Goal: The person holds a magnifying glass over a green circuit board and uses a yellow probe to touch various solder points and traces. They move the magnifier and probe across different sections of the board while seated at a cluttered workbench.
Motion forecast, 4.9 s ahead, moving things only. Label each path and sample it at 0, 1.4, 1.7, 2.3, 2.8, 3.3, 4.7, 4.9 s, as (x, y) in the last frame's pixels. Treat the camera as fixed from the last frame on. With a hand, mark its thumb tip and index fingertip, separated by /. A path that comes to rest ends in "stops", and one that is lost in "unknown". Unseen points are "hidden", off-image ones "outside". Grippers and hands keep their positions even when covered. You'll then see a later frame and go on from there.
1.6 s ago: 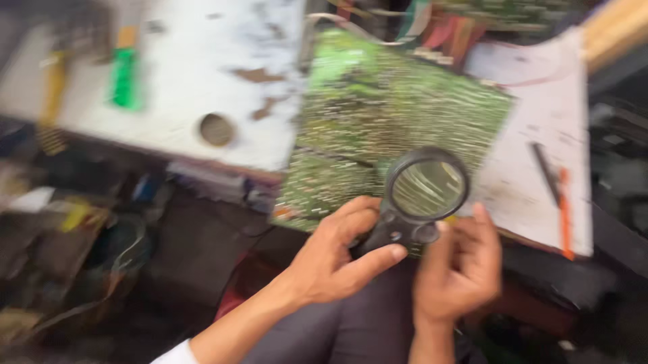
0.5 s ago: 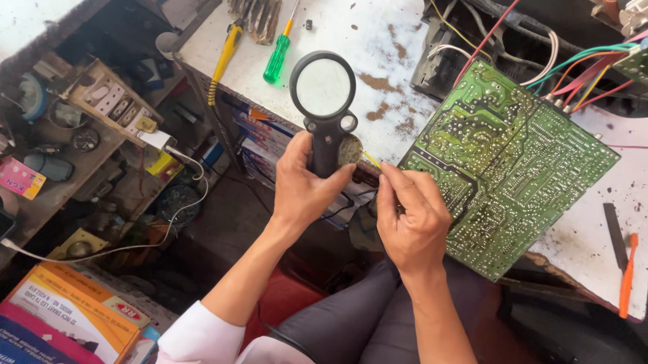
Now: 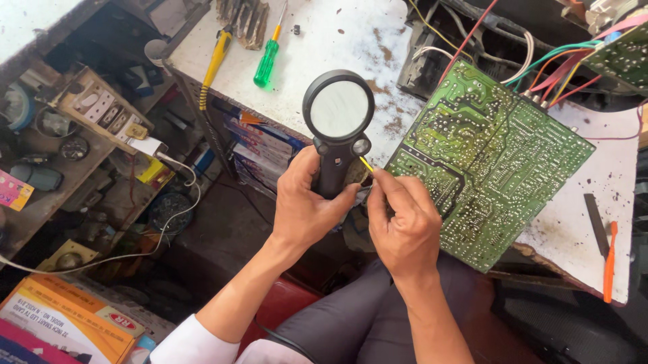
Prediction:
black magnifying glass: (336, 129) (316, 88) (368, 117) (505, 197) stops
thin yellow probe screwdriver: (368, 166) (514, 206) (507, 189) (494, 190) (505, 183) (508, 174) (502, 183) (498, 186)
left hand: (353, 186)/(341, 154) (337, 132)/(320, 126) (384, 165)/(375, 160) (492, 230)/(468, 215) stops
right hand: (378, 183)/(379, 170) (515, 222)/(519, 212) (507, 202)/(518, 195) (492, 208)/(504, 198) (501, 195)/(519, 184) (504, 185)/(523, 172) (498, 195)/(516, 186) (495, 200)/(511, 190)

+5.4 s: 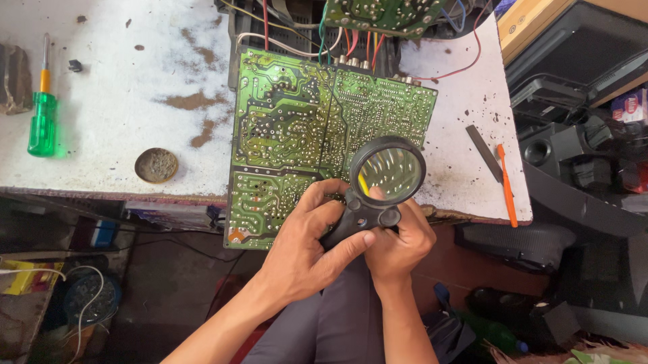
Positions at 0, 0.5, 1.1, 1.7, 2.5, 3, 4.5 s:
black magnifying glass: (377, 192) (371, 187) (372, 187) (372, 193) (369, 204) (369, 202) (387, 193)
thin yellow probe screwdriver: (363, 185) (367, 159) (372, 161) (361, 184) (359, 187) (363, 188) (404, 157)
right hand: (374, 199)/(377, 194) (367, 173)/(382, 153) (375, 177)/(384, 160) (369, 197)/(375, 180) (364, 209)/(371, 193) (372, 202)/(374, 205) (387, 193)/(389, 194)

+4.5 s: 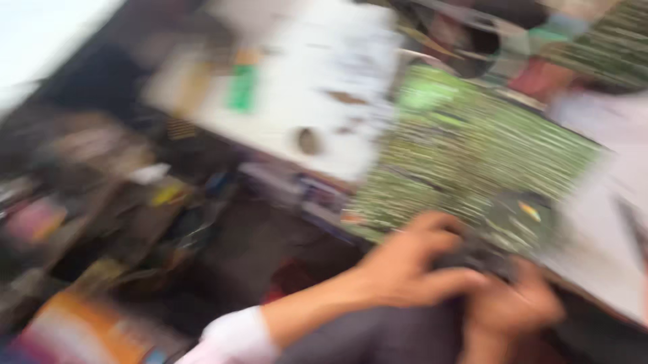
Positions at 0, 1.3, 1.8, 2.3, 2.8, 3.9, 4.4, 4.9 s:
black magnifying glass: (503, 241) (195, 225) (158, 214) (306, 188) (451, 224) (403, 206) hidden hidden
thin yellow probe screwdriver: (530, 211) (337, 100) stops
yellow corded soldering iron: (192, 86) (192, 86) (211, 91) (513, 278) outside outside outside outside
left hand: (471, 290)/(459, 260) (217, 249)/(220, 254) (214, 224)/(212, 219) (312, 234)/(313, 221) (448, 269)/(435, 261) (423, 239)/(412, 229) unknown
right hand: (496, 242)/(495, 244) (276, 106)/(253, 82) (190, 111)/(189, 90) (533, 303)/(521, 256) outside outside outside outside

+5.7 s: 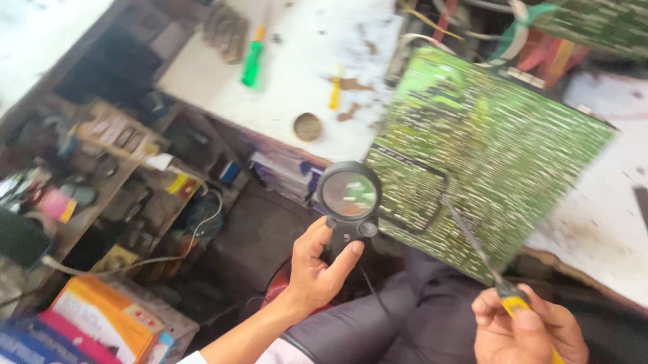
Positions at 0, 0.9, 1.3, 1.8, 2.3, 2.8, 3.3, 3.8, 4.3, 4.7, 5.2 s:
black magnifying glass: (346, 210) (250, 186) (267, 178) (363, 180) (488, 204) (508, 203) stops
yellow corded soldering iron: (513, 301) (355, 153) (406, 154) (480, 236) (567, 331) (620, 271) (563, 266) (557, 259) (556, 259) (557, 260) (561, 262)
left hand: (354, 245)/(356, 231) (268, 208)/(269, 209) (278, 204)/(279, 210) (361, 224)/(347, 219) (469, 245)/(444, 230) (484, 243)/(458, 230) (483, 247)/(469, 232) (483, 243)/(462, 231) stops
right hand: (527, 314)/(526, 296) (334, 137)/(345, 131) (402, 146)/(402, 148) (491, 192)/(474, 193) (589, 339)/(564, 328) (641, 284)/(625, 276) (586, 269)/(577, 267) (576, 263)/(567, 259) (580, 266)/(569, 258) (576, 264)/(569, 263) (580, 269)/(573, 263)

